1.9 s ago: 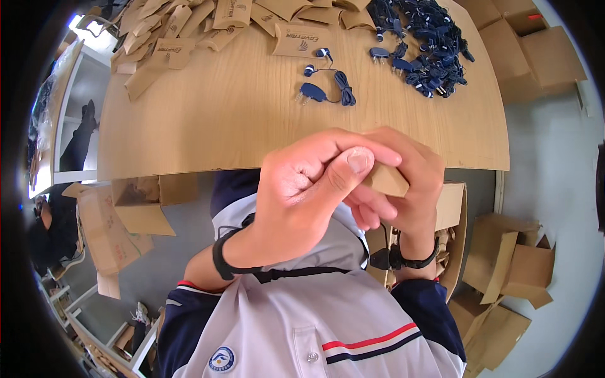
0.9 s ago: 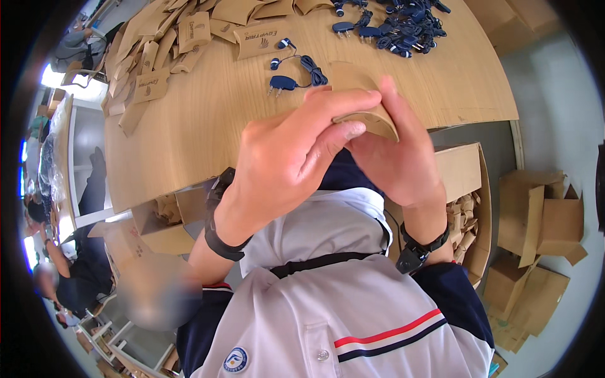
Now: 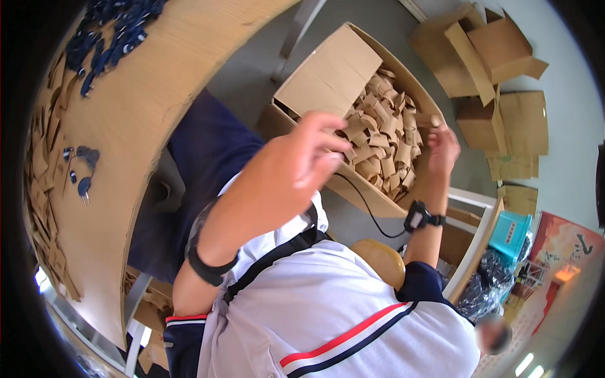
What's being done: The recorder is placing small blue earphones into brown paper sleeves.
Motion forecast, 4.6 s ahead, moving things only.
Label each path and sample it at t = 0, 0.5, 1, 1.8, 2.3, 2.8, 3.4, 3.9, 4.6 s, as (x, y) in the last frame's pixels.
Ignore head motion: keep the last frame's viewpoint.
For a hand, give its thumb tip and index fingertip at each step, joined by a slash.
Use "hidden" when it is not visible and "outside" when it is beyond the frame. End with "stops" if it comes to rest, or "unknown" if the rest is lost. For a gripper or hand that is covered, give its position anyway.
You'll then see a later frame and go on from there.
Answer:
blue earphones: (83, 165) (83, 165) (83, 165) (86, 203) (114, 208) (105, 184) (82, 170) hidden hidden
brown paper sleeve: (75, 288) (75, 288) (75, 288) (75, 288) (75, 288) (75, 288) (75, 288) (74, 283) (88, 280)
left hand: (336, 161)/(337, 128) (223, 238)/(217, 209) (195, 291)/(166, 247) (80, 244)/(60, 237) (90, 257)/(65, 249) (106, 260)/(89, 259) (104, 263)/(96, 263) (83, 303)/(69, 297) (81, 307)/(62, 281)
right hand: (444, 124)/(441, 120) (376, 100)/(376, 96) (244, 88)/(235, 78) unknown

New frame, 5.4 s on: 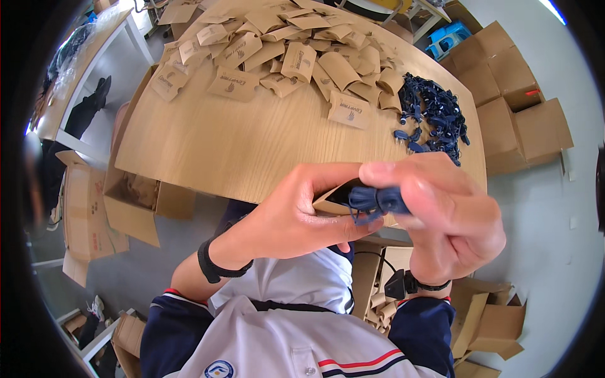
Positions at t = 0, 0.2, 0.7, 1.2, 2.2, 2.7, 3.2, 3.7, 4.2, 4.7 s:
blue earphones: (380, 199) (359, 190) (336, 175) (335, 191) hidden hidden hidden hidden hidden hidden
brown paper sleeve: (337, 200) (331, 197) (325, 186) (321, 196) (327, 200) (319, 171) (323, 175) stops
left hand: (375, 223)/(384, 196) (373, 215)/(379, 189) (360, 211)/(359, 200) (342, 216)/(348, 206) (345, 218)/(347, 209) (337, 186)/(346, 185) stops
right hand: (394, 212)/(396, 200) (380, 188)/(378, 172) (343, 199)/(341, 168) (343, 204)/(343, 180) (346, 208)/(337, 180) (512, 217)/(538, 196) (506, 184)/(521, 167) (474, 189)/(481, 172) (442, 195)/(444, 181) (413, 208)/(412, 197)

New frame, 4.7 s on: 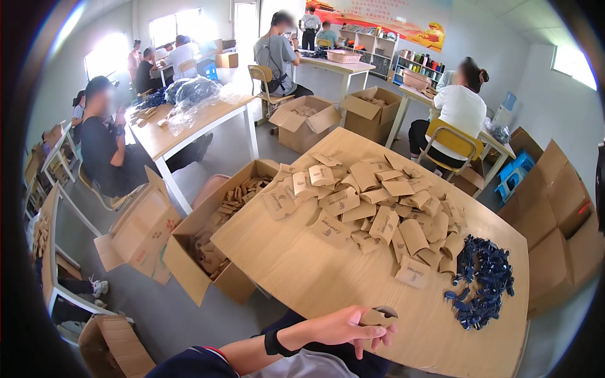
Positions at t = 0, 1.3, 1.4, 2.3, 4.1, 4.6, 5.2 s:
brown paper sleeve: (378, 319) (399, 332) (405, 338) (434, 341) (411, 349) (437, 342) (417, 365)
left hand: (385, 328)/(394, 328) (408, 311)/(427, 326) (411, 318)/(430, 334) (400, 371)/(410, 372) (397, 351)/(425, 333) (410, 359)/(420, 350) (403, 367)/(440, 355)
right hand: (438, 354)/(442, 345) (385, 353)/(405, 340) (387, 354)/(408, 343) (426, 364)/(433, 314) (420, 336)/(412, 318) (429, 337)/(427, 323) (435, 354)/(436, 350)

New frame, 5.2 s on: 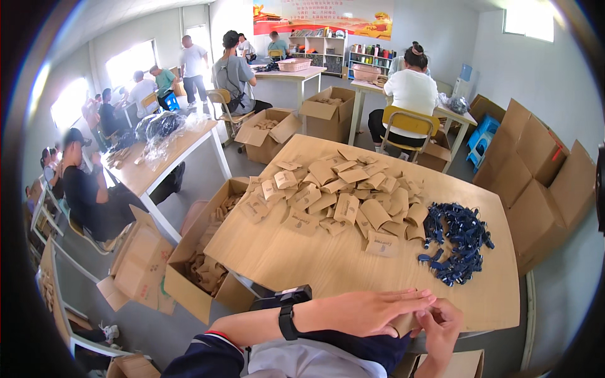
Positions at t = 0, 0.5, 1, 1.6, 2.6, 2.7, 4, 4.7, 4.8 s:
brown paper sleeve: (405, 323) (402, 299) (398, 270) (417, 325) (421, 289) (421, 287) hidden hidden hidden
left hand: (391, 327)/(420, 309) (411, 282)/(415, 278) (393, 286)/(397, 267) (404, 312)/(409, 314) (416, 309)/(425, 299) (416, 307)/(424, 298) (337, 377)/outside (309, 291)/(399, 294) (317, 286)/(391, 278)
right hand: (420, 311)/(419, 307) (415, 295)/(416, 286) (405, 294)/(410, 290) (392, 317)/(403, 301) (436, 281)/(409, 275) (435, 280)/(408, 274) outside (455, 343)/(457, 340) (437, 337)/(440, 332)

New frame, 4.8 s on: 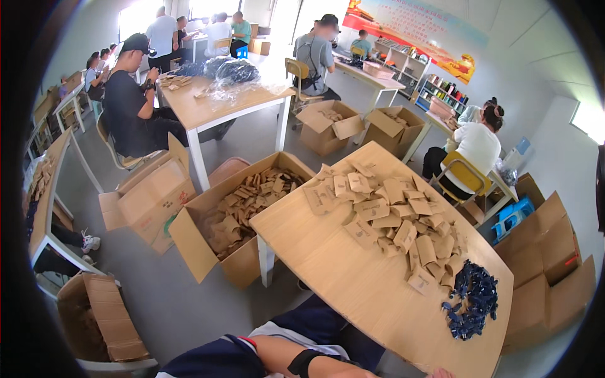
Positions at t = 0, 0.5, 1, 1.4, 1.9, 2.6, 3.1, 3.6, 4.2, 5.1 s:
brown paper sleeve: (320, 198) (320, 198) (320, 198) (320, 198) (320, 198) (320, 198) (320, 198) (320, 198) (320, 198) (320, 224)
brown paper sleeve: (361, 232) (361, 232) (361, 232) (361, 232) (361, 232) (361, 232) (361, 232) (361, 232) (361, 232) (343, 238)
left hand: (423, 303)/(486, 307) (379, 299)/(484, 282) unknown
right hand: (434, 374)/(437, 370) (414, 338)/(423, 327) (413, 339)/(424, 328) (417, 338)/(426, 329) (418, 329)/(428, 322) (412, 339)/(415, 335) (423, 341)/(421, 337) (421, 341)/(422, 337) (414, 346)/(414, 343) (450, 330)/(461, 317)

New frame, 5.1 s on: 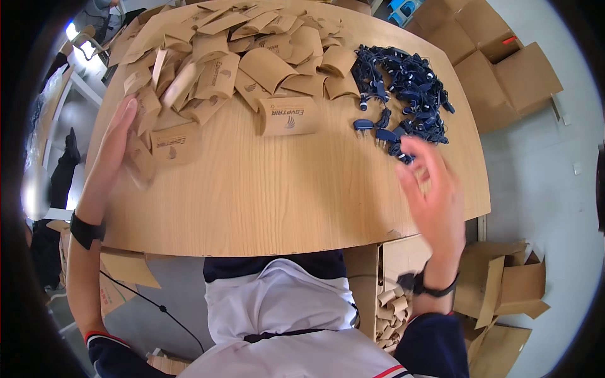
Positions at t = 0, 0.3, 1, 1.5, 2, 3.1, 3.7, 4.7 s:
blue earphones: (371, 123) (366, 121) (451, 160) (306, 250) (348, 227) (290, 167) outside (265, 304)
brown paper sleeve: (138, 161) (170, 191) (170, 191) (170, 191) (170, 191) (170, 207) (299, 238) (286, 259)
brown paper sleeve: (176, 144) (207, 157) stops
left hand: (129, 107)/(133, 96) (122, 168)/(136, 148) (361, 263)/(344, 201) (294, 204)/(300, 171) (333, 241)/(324, 224) (153, 225)/(167, 190) (315, 265)/(323, 228) (317, 287)/(322, 242)
right hand: (399, 172)/(406, 143) (369, 128)/(365, 107) (534, 122)/(522, 83) (299, 267)/(316, 218) (352, 231)/(370, 193) (325, 146)/(337, 65) (464, 350)/(551, 258) (312, 280)/(302, 257)

